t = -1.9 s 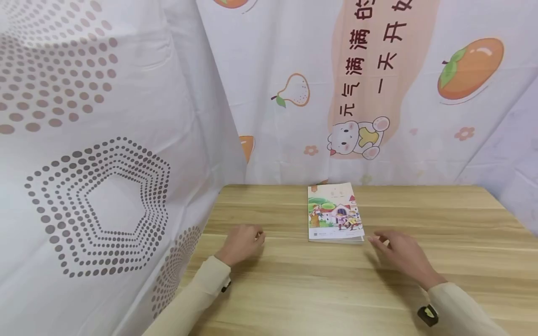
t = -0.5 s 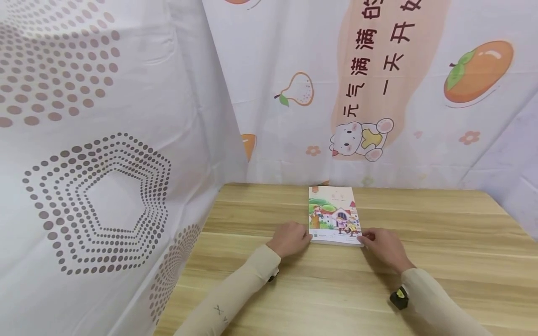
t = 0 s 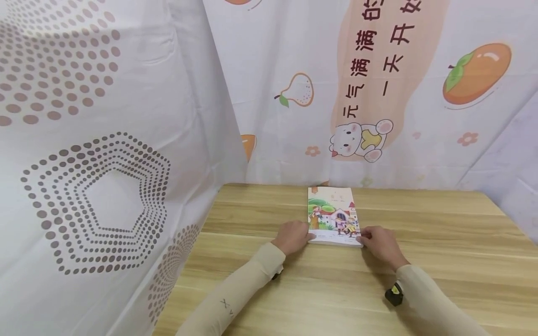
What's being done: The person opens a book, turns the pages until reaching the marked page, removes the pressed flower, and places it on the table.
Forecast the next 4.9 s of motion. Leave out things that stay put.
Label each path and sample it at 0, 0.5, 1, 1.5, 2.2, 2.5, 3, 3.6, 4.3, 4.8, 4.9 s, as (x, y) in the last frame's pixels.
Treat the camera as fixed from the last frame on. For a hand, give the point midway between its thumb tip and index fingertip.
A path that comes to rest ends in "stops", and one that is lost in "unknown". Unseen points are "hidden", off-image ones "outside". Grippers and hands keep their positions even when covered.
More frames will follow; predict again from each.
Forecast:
illustrated paperback book: (333, 216) (324, 220) (306, 229) (301, 231) (301, 231) (301, 231) (301, 232) (298, 233) (282, 230) stops
left hand: (309, 240) (298, 248) (280, 257) (274, 261) (284, 258) (291, 264) (292, 264) (289, 225) (255, 247) (278, 263) (280, 264)
right hand: (360, 240) (349, 249) (332, 259) (325, 263) (319, 264) (321, 263) (322, 259) (319, 247) (323, 261) stops

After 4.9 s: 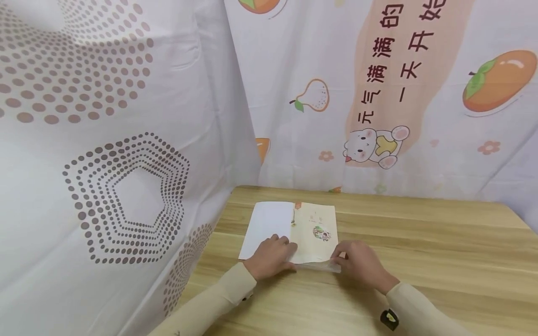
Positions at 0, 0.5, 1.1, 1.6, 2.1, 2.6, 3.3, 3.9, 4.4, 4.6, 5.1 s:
left hand: (292, 266) (295, 248) (288, 248) (291, 260) (296, 263) (298, 260) (297, 259) (295, 238) (287, 252) (289, 256) (296, 258)
right hand: (332, 264) (334, 246) (332, 266) (333, 263) (336, 264) (337, 263) (334, 253) (334, 264) (334, 270) (336, 267) (337, 265)

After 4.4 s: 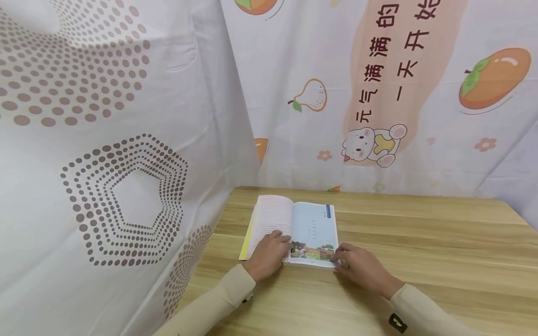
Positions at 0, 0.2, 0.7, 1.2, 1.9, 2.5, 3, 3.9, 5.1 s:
left hand: (286, 252) (289, 256) (296, 258) (299, 257) (286, 257) (285, 250) (285, 253) (296, 263) (284, 248)
right hand: (334, 269) (336, 267) (337, 264) (334, 258) (334, 262) (336, 269) stops

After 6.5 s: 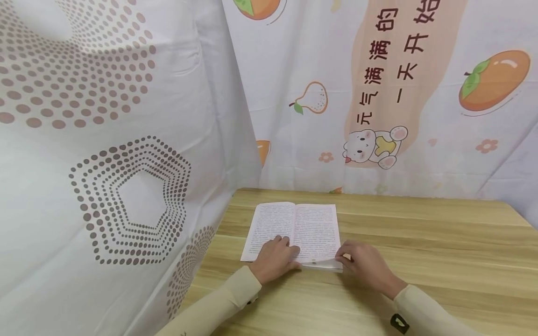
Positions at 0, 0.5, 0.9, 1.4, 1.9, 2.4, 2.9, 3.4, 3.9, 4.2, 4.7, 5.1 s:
left hand: (295, 266) (292, 259) (288, 254) (286, 255) (294, 265) (296, 266) (295, 261) (290, 255) (290, 254) (291, 253) (288, 258) (297, 266)
right hand: (336, 264) (339, 251) (337, 264) (338, 268) (339, 265) (337, 265) (339, 253) (338, 259) (337, 268) stops

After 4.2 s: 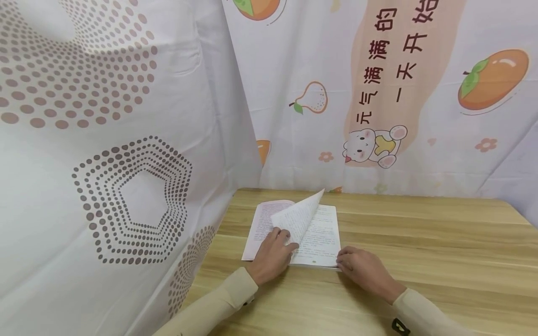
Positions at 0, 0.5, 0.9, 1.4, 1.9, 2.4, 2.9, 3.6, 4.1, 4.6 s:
left hand: (292, 252) (289, 258) (298, 265) (299, 263) (298, 263) (291, 249) (290, 255) (298, 262) (301, 263) (291, 255)
right hand: (339, 268) (338, 265) (338, 265) (338, 267) (337, 258) (339, 261) (338, 268) (336, 264) (335, 261) (338, 256)

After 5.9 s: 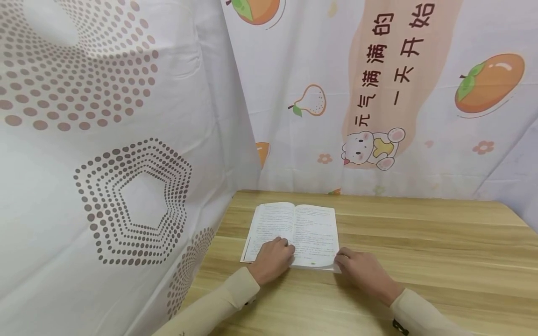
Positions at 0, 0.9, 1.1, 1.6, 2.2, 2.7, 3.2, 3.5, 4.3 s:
left hand: (290, 258) (295, 265) (293, 263) (291, 241) (287, 253) (297, 262) (297, 265) (298, 263) (287, 258)
right hand: (338, 266) (335, 257) (338, 250) (336, 269) stops

